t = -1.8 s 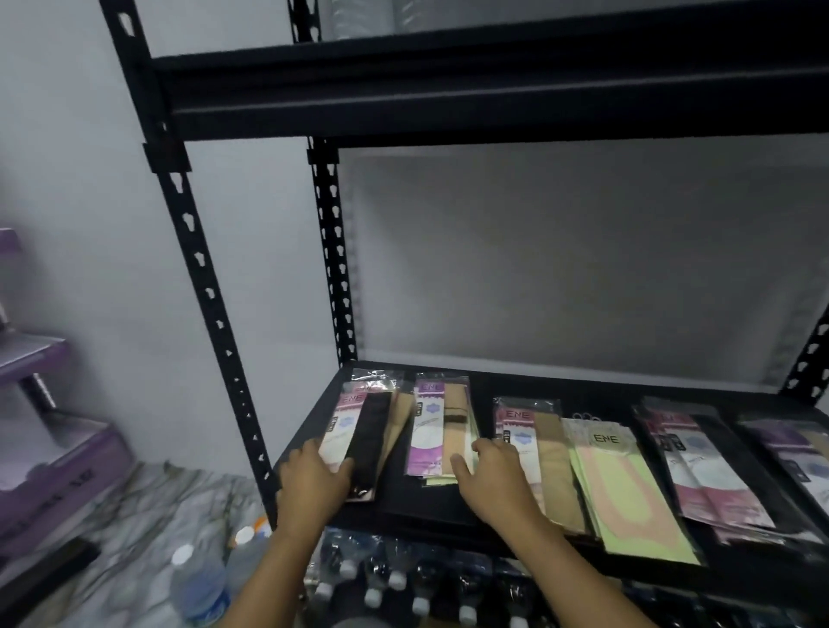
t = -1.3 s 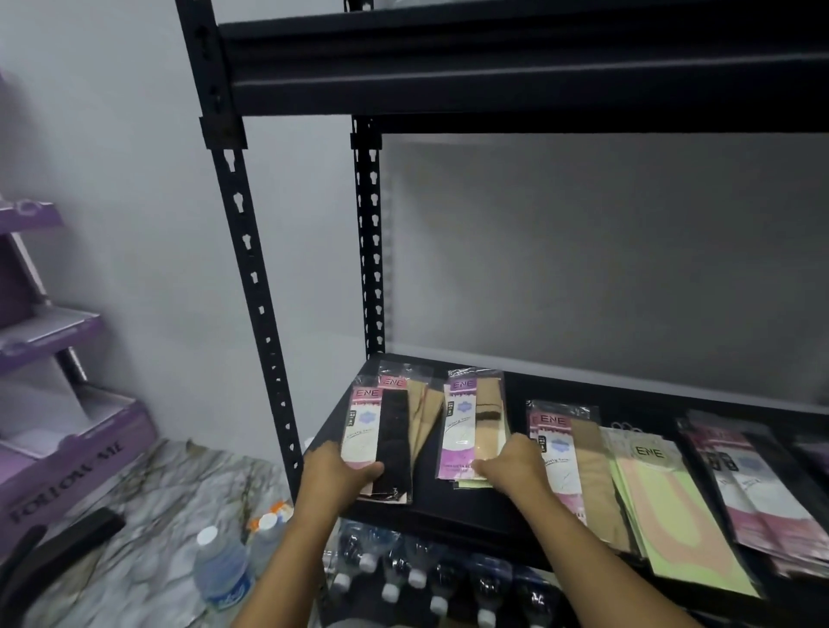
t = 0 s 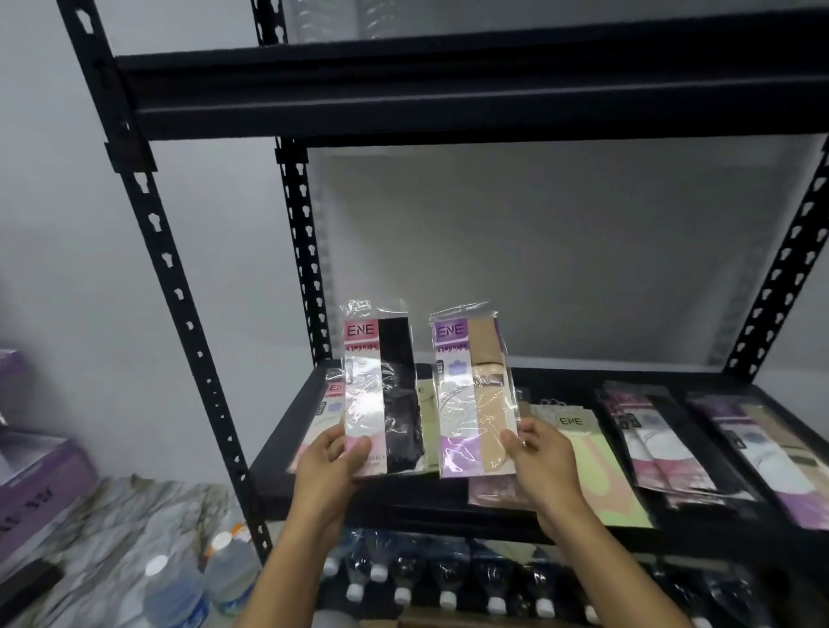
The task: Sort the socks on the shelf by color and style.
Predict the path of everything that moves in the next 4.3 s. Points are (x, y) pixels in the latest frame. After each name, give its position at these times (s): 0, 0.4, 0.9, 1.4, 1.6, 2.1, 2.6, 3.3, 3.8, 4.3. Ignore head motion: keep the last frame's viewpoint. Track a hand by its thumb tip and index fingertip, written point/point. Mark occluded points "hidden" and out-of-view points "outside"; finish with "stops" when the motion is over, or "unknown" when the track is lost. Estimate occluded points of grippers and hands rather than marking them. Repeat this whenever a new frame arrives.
black sock pack with pink label: (382, 392) (453, 386) (497, 388) (501, 395) (519, 401) (609, 426) (684, 430) (684, 438) stops
beige sock pack with purple label: (473, 394) (537, 387) (586, 396) (593, 404) (608, 406) (748, 437) (788, 454) (776, 458) (783, 455) (783, 455)
left hand: (370, 446)/(359, 430) (445, 440)/(424, 415) (482, 446)/(466, 421) (486, 453)/(472, 430) (506, 458)/(491, 436) (604, 473)/(585, 454) (696, 460)/(666, 447) (705, 456)/(655, 439) (612, 435)/(590, 428) (419, 431)/(405, 426)
right hand: (502, 430)/(508, 425) (577, 434)/(581, 428) (633, 449)/(643, 442) (645, 458)/(647, 447) (664, 461)/(666, 448) (822, 485)/(821, 477) outside outside (743, 457)/(739, 447) (501, 433)/(502, 425)

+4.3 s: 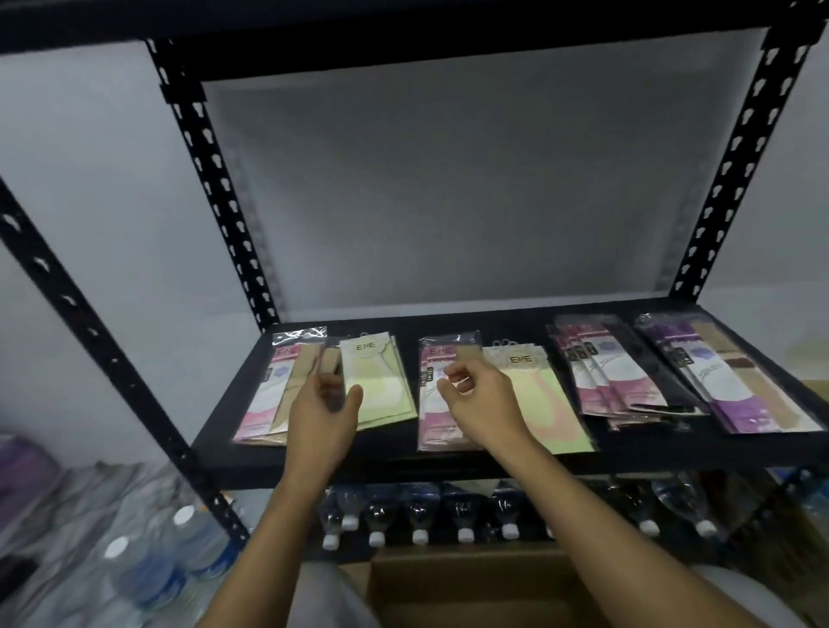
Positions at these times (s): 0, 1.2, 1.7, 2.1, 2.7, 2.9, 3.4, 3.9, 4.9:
tan sock pack with pink label: (280, 390) (272, 392) (296, 383) (348, 349) (423, 353) (443, 357) (461, 384) (459, 390) (457, 389)
green pack with white liner socks: (374, 378) (367, 368) (398, 345) (460, 333) (544, 341) (555, 353) (545, 391) (534, 401) (522, 414)
left hand: (357, 386)/(344, 383) (251, 413)/(233, 408) (281, 419)/(263, 408) (342, 403)/(324, 388) (411, 402)/(392, 383) (431, 400)/(411, 383) (443, 403)/(428, 391) (441, 407)/(420, 399) (269, 423)/(242, 412)
right hand: (442, 378)/(444, 370) (364, 393)/(398, 371) (427, 365)/(435, 356) (494, 366)/(500, 355) (578, 377)/(582, 367) (590, 384)/(595, 377) (576, 398)/(586, 393) (568, 408)/(587, 401) (365, 401)/(391, 395)

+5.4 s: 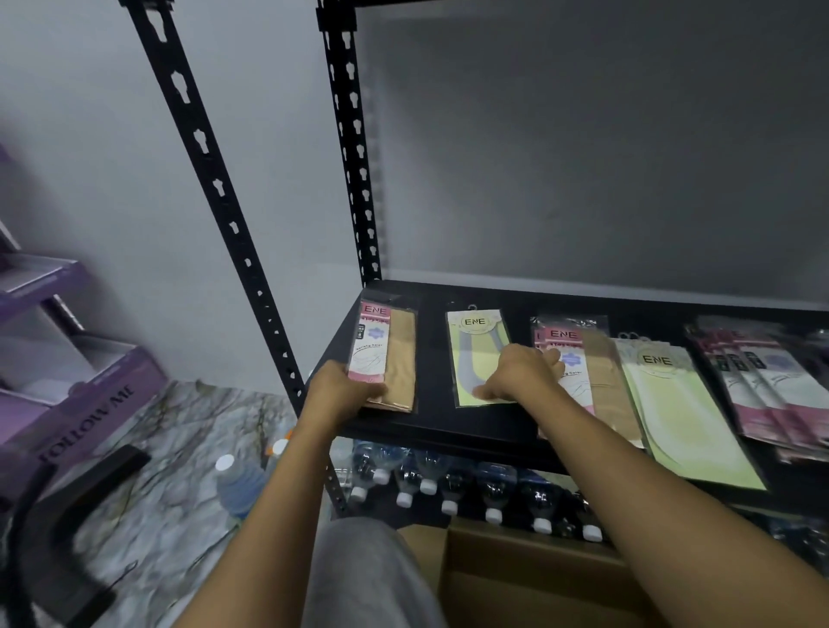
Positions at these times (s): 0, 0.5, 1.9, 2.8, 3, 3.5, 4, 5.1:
tan sock pack with pink label: (383, 355) (382, 363) (599, 344) (587, 375) stops
green pack with gray liner socks: (479, 356) (483, 362) (722, 372) (691, 413) (691, 414) (705, 415) stops
left hand: (384, 390)/(363, 382) (370, 392)/(359, 389) (574, 386)/(558, 373) (566, 397)/(546, 380) (570, 395)/(548, 379) (573, 403)/(551, 385) (580, 410)/(552, 387) (587, 426)/(540, 392)
right hand: (476, 389)/(507, 369) (507, 369)/(508, 370) (768, 399)/(784, 386) (732, 432)/(744, 441) (730, 435)/(744, 430) (724, 432)/(731, 415) (706, 438)/(714, 421) (707, 464)/(716, 444)

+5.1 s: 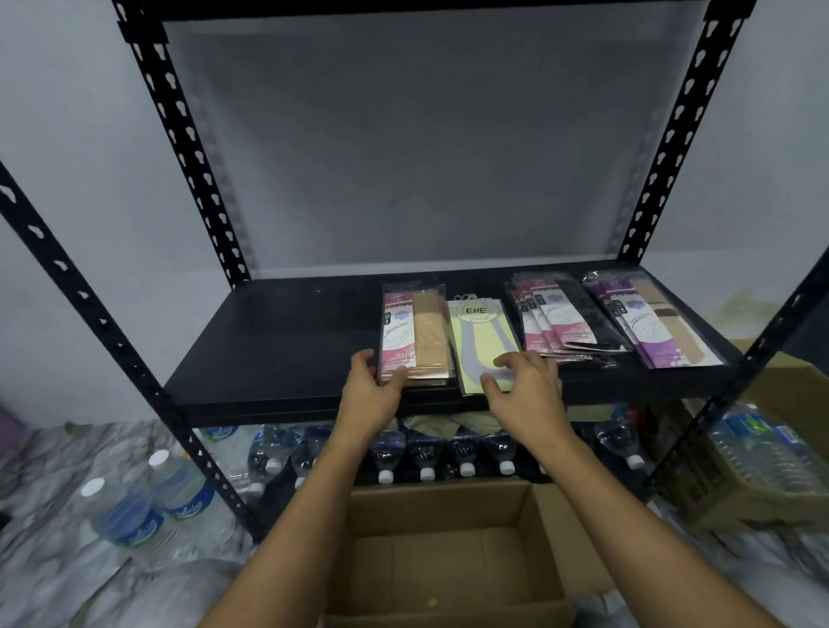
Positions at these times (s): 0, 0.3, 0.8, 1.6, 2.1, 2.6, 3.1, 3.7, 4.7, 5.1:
tan sock pack with pink label: (414, 331) (413, 328) (408, 326) (410, 328) (353, 328) (297, 322) stops
stack of tan sock packs with pink labels: (416, 337) (413, 332) (408, 330) (411, 332) (354, 332) (298, 325) stops
left hand: (404, 365)/(374, 348) (398, 345)/(379, 346) (396, 351)/(389, 343) (401, 357)/(397, 349) (335, 360)/(336, 350) (273, 350)/(276, 336) (268, 346)/(271, 335) (378, 347)/(369, 330) (486, 363)/(470, 353) (479, 363)/(464, 352)
right hand: (485, 374)/(497, 361) (443, 344)/(456, 350) (420, 350)/(435, 352) (425, 352)/(446, 362) (360, 355)/(377, 362) (296, 344)/(315, 356) (290, 336)/(308, 351) (414, 330)/(425, 323) (512, 363)/(516, 364) (509, 366)/(509, 368)

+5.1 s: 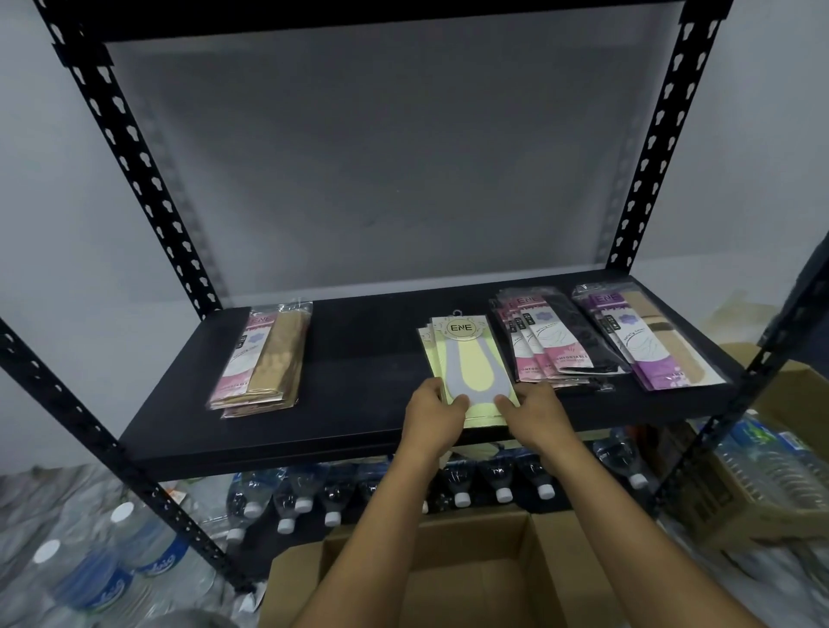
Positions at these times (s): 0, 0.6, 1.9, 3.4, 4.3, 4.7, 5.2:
green pack with gray liner socks: (471, 368) (425, 360) (386, 354) (374, 342) stops
stack of green liner sock packs: (469, 369) (423, 363) (386, 356) (374, 344) stops
left hand: (465, 396)/(449, 383) (411, 393)/(397, 371) (365, 362)/(360, 347) (365, 348)/(352, 332) (577, 363)/(562, 348) (553, 349)/(551, 347) (557, 352)/(553, 335)
right hand: (498, 396)/(498, 396) (446, 384)/(452, 390) (408, 353)/(421, 363) (407, 347)/(422, 338) (587, 343)/(596, 347) (582, 339)/(596, 333) (591, 340)/(591, 330)

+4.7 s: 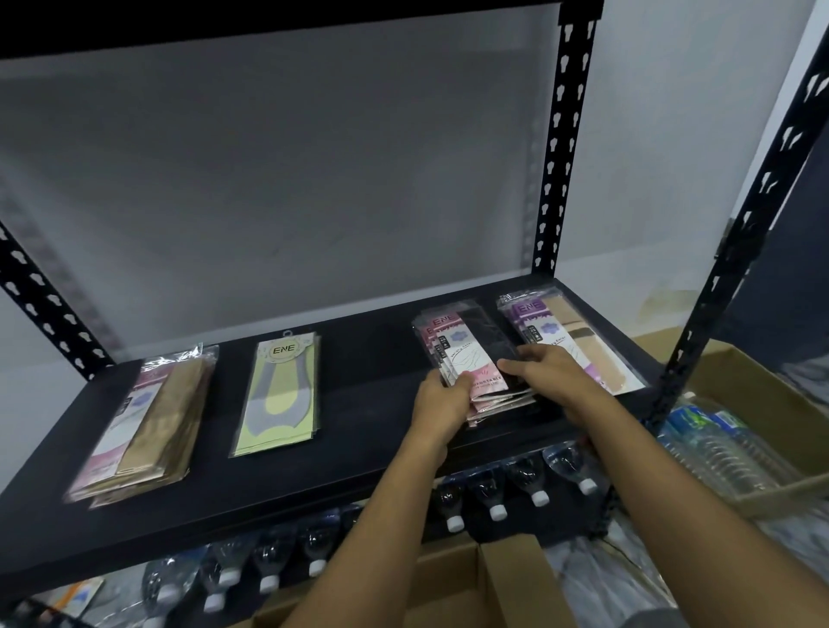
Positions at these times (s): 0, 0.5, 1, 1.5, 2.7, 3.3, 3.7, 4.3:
black sock pack with pink label: (475, 350) (475, 351) (469, 353) (394, 360) stops
beige sock pack with purple label: (570, 338) (570, 338) (570, 338) (570, 338) (561, 341) (551, 339) (505, 341) (491, 342)
stack of black sock packs with pink labels: (473, 356) (474, 356) (469, 357) (395, 364) stops
stack of beige sock packs with purple labels: (570, 341) (570, 341) (570, 341) (570, 341) (561, 343) (551, 341) (505, 343) (491, 345)
left hand: (468, 376)/(467, 372) (473, 377)/(471, 357) (462, 381)/(464, 359) (381, 390)/(391, 366) (578, 378)/(552, 353) (572, 380)/(558, 352) (516, 376)/(508, 355) (492, 388)/(489, 354)
right hand: (496, 361)/(514, 350) (505, 361)/(508, 348) (496, 367)/(499, 353) (415, 376)/(416, 365) (598, 356)/(609, 336) (590, 361)/(592, 350) (531, 365)/(537, 355) (516, 367)/(522, 356)

